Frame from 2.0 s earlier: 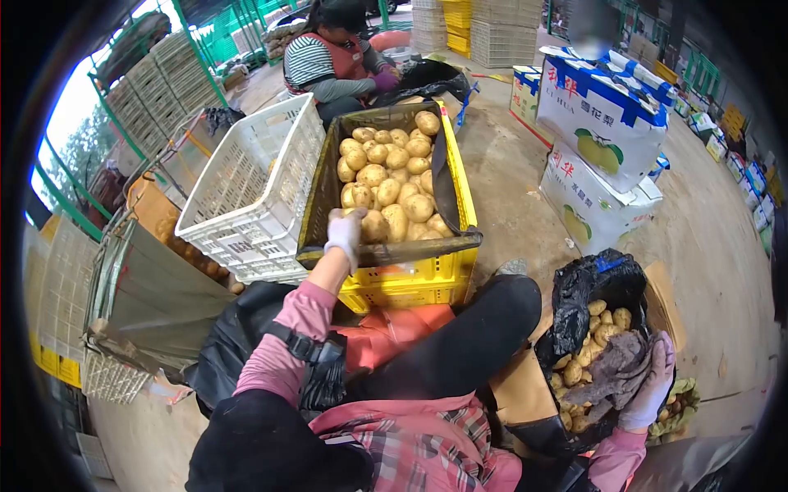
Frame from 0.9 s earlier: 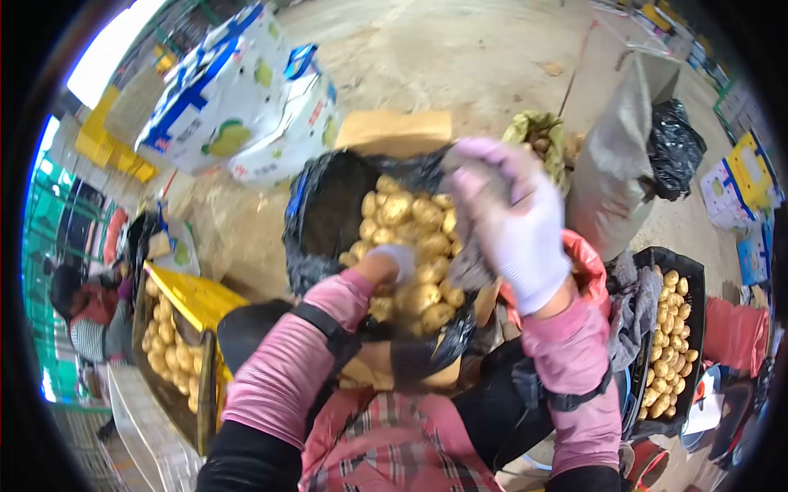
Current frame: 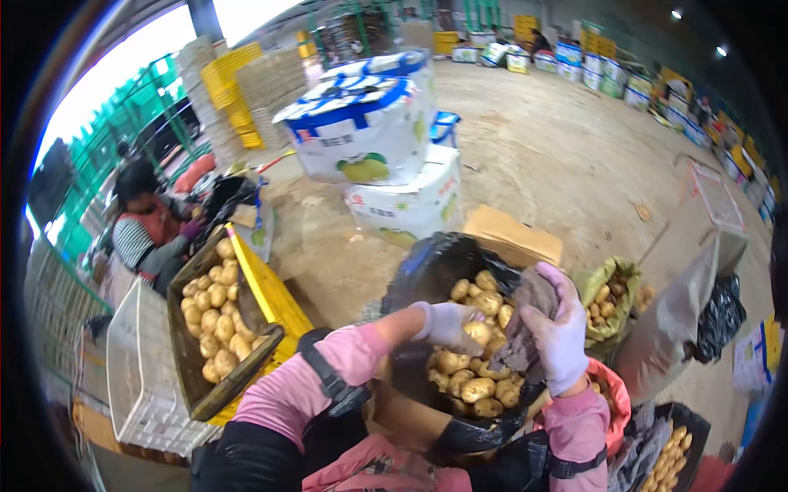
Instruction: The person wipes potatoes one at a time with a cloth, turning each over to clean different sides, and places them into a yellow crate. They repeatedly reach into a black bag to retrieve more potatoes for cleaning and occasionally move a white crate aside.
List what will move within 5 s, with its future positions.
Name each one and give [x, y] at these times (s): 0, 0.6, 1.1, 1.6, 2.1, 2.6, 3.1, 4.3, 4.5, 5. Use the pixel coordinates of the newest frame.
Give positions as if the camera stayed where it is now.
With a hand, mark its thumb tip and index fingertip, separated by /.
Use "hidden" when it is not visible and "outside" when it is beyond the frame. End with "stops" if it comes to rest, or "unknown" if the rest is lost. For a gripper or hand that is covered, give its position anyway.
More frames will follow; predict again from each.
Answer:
grey-brown wiping cloth: [527, 320] [412, 331] [405, 326] [409, 341] [412, 333] [424, 338] [438, 343] [431, 346] [433, 349] [426, 332]
flat oval yellow potato: [477, 333] [400, 304] [403, 293] [408, 296] [413, 297] [408, 300] [418, 304] [426, 323] [422, 337] [414, 319]
left hand: [477, 354]/[478, 325] [384, 285]/[415, 290] [381, 286]/[414, 287] [392, 292]/[420, 292] [396, 289]/[428, 291] [388, 282]/[427, 281] [395, 282]/[438, 285] [406, 295]/[428, 296] [413, 305]/[432, 310] [406, 304]/[434, 298]
right hand: [526, 310]/[539, 271] [411, 338]/[428, 277] [402, 335]/[389, 300] [412, 335]/[401, 298] [412, 335]/[410, 298] [424, 315]/[427, 280] [438, 310]/[445, 276] [434, 307]/[434, 284] [430, 313]/[434, 293] [420, 330]/[424, 293]

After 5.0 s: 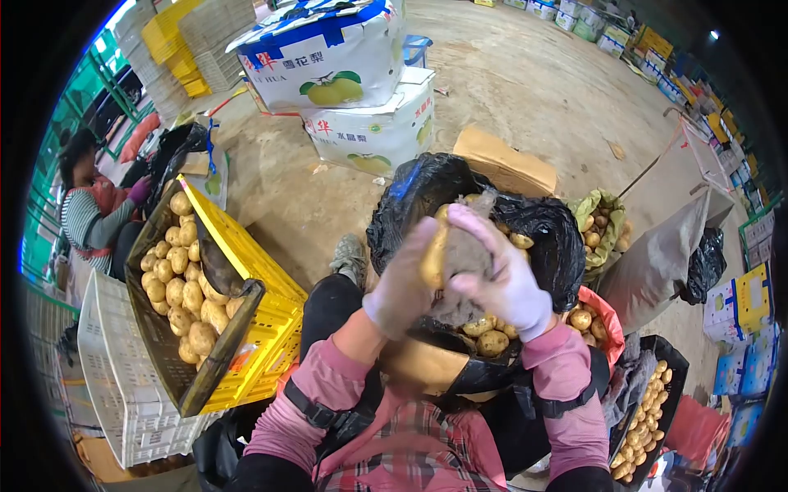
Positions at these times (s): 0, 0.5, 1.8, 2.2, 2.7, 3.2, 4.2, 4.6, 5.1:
grey-brown wiping cloth: [465, 268] [465, 291] [466, 305] [505, 286] [523, 254] [590, 239] [571, 259] [486, 254] [490, 248]
flat oval yellow potato: [435, 252] [438, 264] [450, 265] [278, 266] hidden hidden hidden hidden hidden
plump oval yellow potato: hidden hidden hidden hidden hidden hidden [488, 253] [458, 268] [450, 268]
left hand: [428, 234]/[453, 226] [430, 228]/[460, 235] [447, 240]/[468, 233] [229, 256]/[274, 244] [184, 344]/[161, 331] [497, 312]/[502, 295] [470, 236]/[499, 222] [456, 262]/[455, 227] [469, 295]/[454, 223]
right hand: [458, 266]/[457, 221] [463, 259]/[461, 227] [474, 239]/[472, 217] [501, 223]/[503, 203] [547, 211]/[547, 188] [603, 208]/[611, 188] [580, 233]/[573, 202] [476, 219]/[479, 201] [486, 225]/[494, 218]

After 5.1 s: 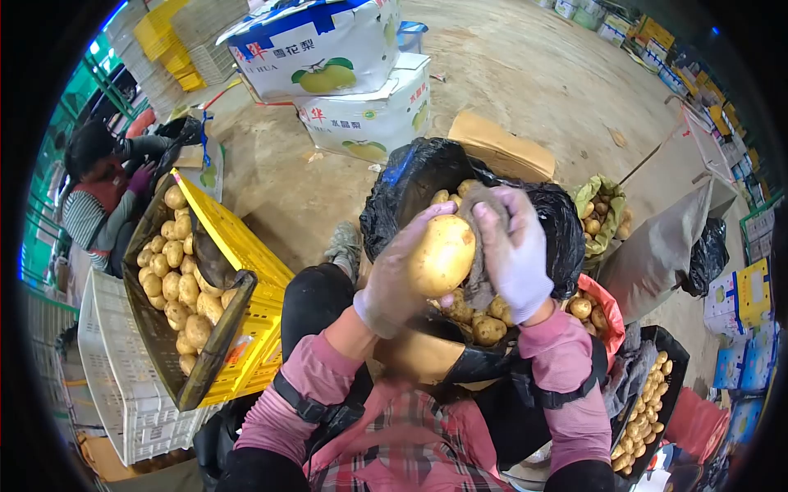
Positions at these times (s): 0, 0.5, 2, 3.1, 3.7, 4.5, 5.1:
grey-brown wiping cloth: [483, 234] [497, 238] [508, 249] [491, 275] [480, 267] [480, 262] [478, 287]
plump oval yellow potato: [441, 255] [439, 252] [436, 241] [446, 237] [442, 258] [436, 228] [447, 251]
left hand: [461, 283]/[444, 208] [456, 276]/[443, 214] [422, 213]/[438, 206] [421, 215]/[442, 209] [433, 231]/[449, 217] [406, 205]/[451, 202] [443, 242]/[464, 224]
right hand: [479, 209]/[487, 202] [461, 249]/[472, 231] [443, 294]/[435, 278] [483, 259]/[482, 231] [470, 237]/[471, 211] [464, 250]/[465, 209] [474, 237]/[474, 209]

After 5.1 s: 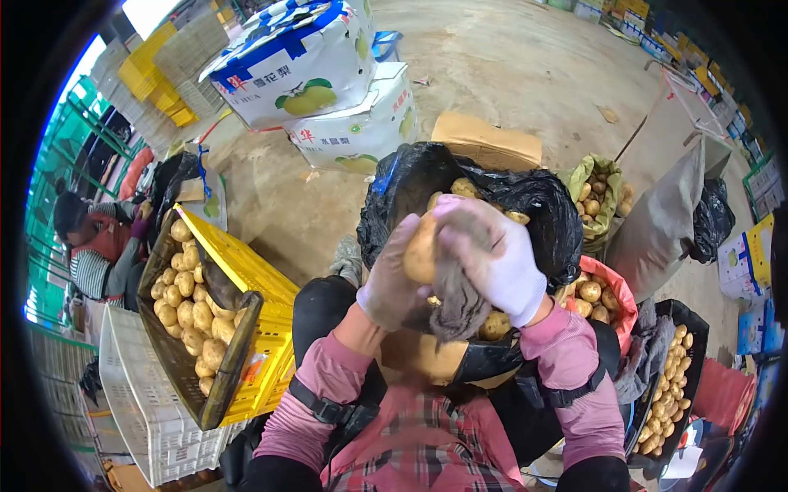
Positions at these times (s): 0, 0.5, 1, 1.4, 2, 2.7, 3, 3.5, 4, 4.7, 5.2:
grey-brown wiping cloth: [458, 280] [479, 273] [461, 279] [446, 291] [476, 272] [499, 286] [528, 247] [568, 237] [581, 233] [456, 267] [467, 233]
plump oval yellow potato: [426, 250] [442, 256] [436, 258] [346, 278] [215, 342] hidden hidden hidden hidden hidden hidden
left hand: [419, 241]/[440, 221] [459, 274]/[451, 222] [447, 280]/[441, 230] [331, 313]/[349, 229] [219, 337]/[217, 338] [239, 278]/[238, 285] [256, 268]/[246, 271] [475, 286]/[467, 277] [463, 286]/[463, 279] [453, 257]/[442, 199] [464, 250]/[446, 198]
right hand: [446, 232]/[445, 205] [462, 227]/[456, 219] [457, 224]/[452, 216] [460, 199]/[452, 191] [487, 214]/[480, 200] [501, 230]/[497, 217] [530, 200]/[530, 184] [569, 205]/[576, 183] [578, 203]/[583, 182] [451, 234]/[451, 203] [449, 225]/[444, 203]

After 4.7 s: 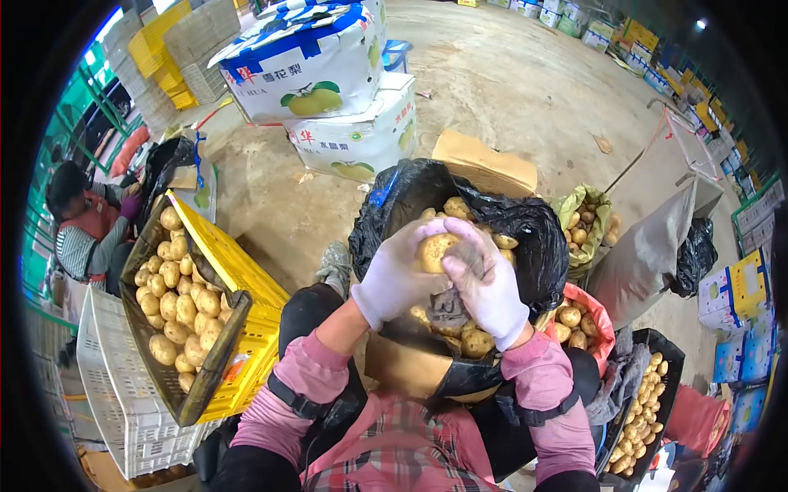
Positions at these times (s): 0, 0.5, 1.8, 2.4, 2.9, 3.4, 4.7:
grey-brown wiping cloth: [453, 290] [467, 259] [461, 298] [455, 294] [493, 264] [581, 264] [448, 255]
small round yellow potato: [438, 252] [441, 255] [444, 245] [198, 309] hidden hidden hidden
left hand: [450, 279]/[444, 222] [461, 274]/[448, 222] [447, 255]/[439, 204] [199, 298]/[196, 301] [201, 274]/[196, 264] [491, 297]/[477, 285] [377, 241]/[398, 222]
right hand: [452, 258]/[453, 229] [450, 250]/[447, 227] [469, 256]/[467, 230] [462, 244]/[459, 228] [504, 217]/[502, 202] [601, 225]/[600, 210] [443, 251]/[460, 205]

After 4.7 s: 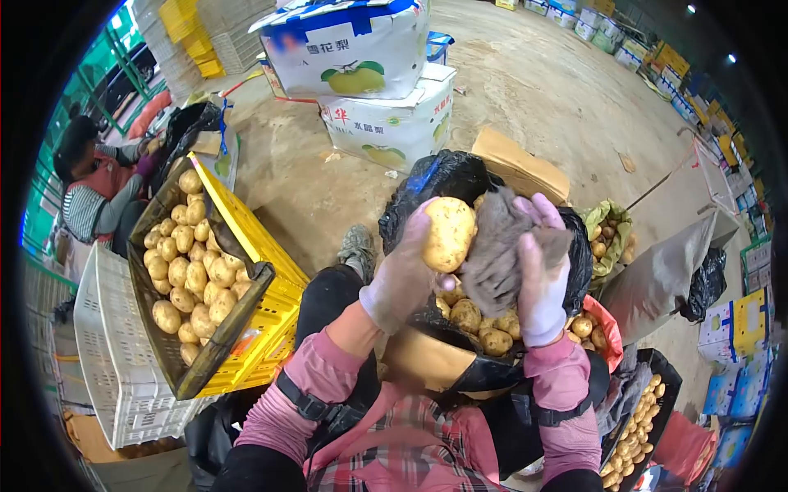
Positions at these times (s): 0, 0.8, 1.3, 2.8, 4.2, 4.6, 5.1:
grey-brown wiping cloth: [505, 248] [500, 269] [517, 266] [561, 266] [604, 267] [577, 281] [565, 260]
speckled oval yellow potato: [447, 234] [471, 271] [475, 278] hidden hidden hidden hidden
left hand: [432, 225]/[449, 209] [464, 242]/[490, 247] [470, 250]/[485, 266] [252, 262]/[240, 250] [464, 284]/[452, 277] [464, 309]/[467, 298] [221, 257]/[245, 221]
right hand: [503, 244]/[520, 201] [494, 231]/[503, 209] [507, 220]/[503, 214] [571, 226]/[578, 212] [598, 250]/[608, 225] [593, 247]/[594, 222] [589, 218]/[585, 201]

